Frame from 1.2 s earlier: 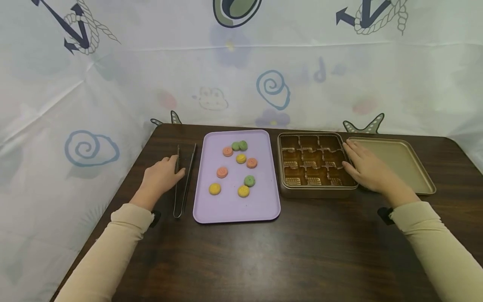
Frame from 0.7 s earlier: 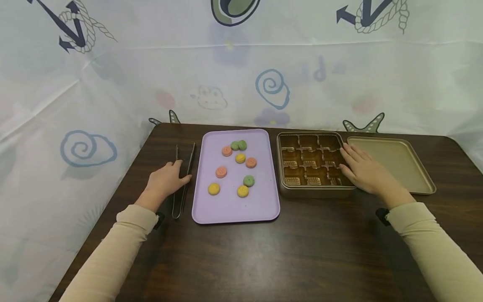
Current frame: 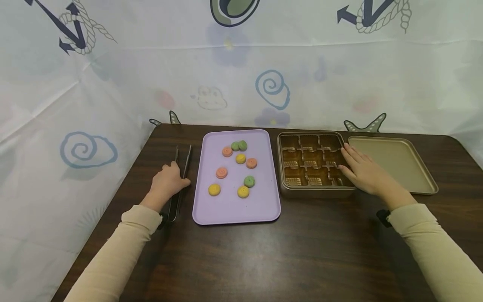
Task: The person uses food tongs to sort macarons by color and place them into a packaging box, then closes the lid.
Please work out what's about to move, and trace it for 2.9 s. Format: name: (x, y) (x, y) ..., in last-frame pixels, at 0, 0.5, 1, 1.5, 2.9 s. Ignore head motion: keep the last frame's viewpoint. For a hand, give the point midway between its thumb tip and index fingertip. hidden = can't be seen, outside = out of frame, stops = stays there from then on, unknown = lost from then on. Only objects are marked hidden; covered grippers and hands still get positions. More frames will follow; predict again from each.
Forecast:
metal food tongs: (180, 180) (173, 168) (175, 162) (186, 162) (194, 165)
left hand: (171, 171) (164, 163) (167, 152) (180, 158) (187, 164)

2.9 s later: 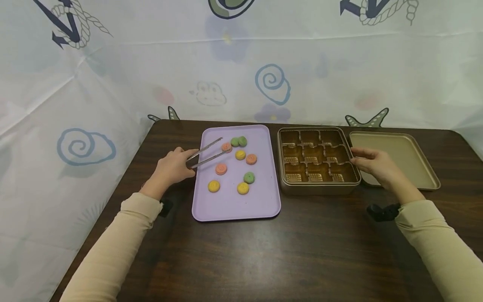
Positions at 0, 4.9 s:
metal food tongs: (192, 162) (240, 144)
left hand: (186, 161) (237, 145)

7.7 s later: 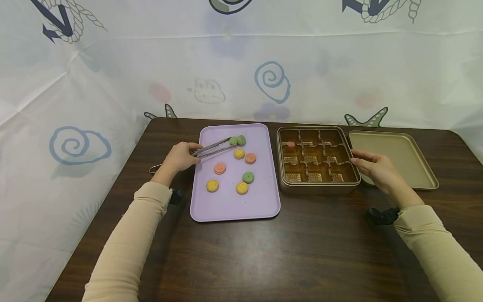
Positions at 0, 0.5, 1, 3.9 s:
metal food tongs: (197, 154) (196, 154) (196, 150) (234, 157)
green macaron: (233, 141) (232, 140) (233, 134) (288, 159)
left hand: (192, 154) (190, 153) (190, 150) (229, 158)

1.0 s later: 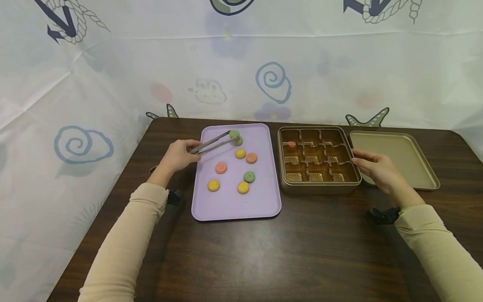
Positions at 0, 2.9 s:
metal food tongs: (197, 150) (235, 156)
green macaron: (234, 134) (289, 159)
left hand: (192, 150) (230, 158)

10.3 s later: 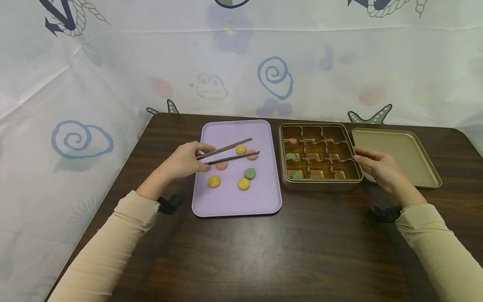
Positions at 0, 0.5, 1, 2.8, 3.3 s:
metal food tongs: (208, 159) (194, 156) (197, 160) (204, 163) (205, 156)
left hand: (203, 159) (190, 155) (194, 159) (199, 162) (200, 156)

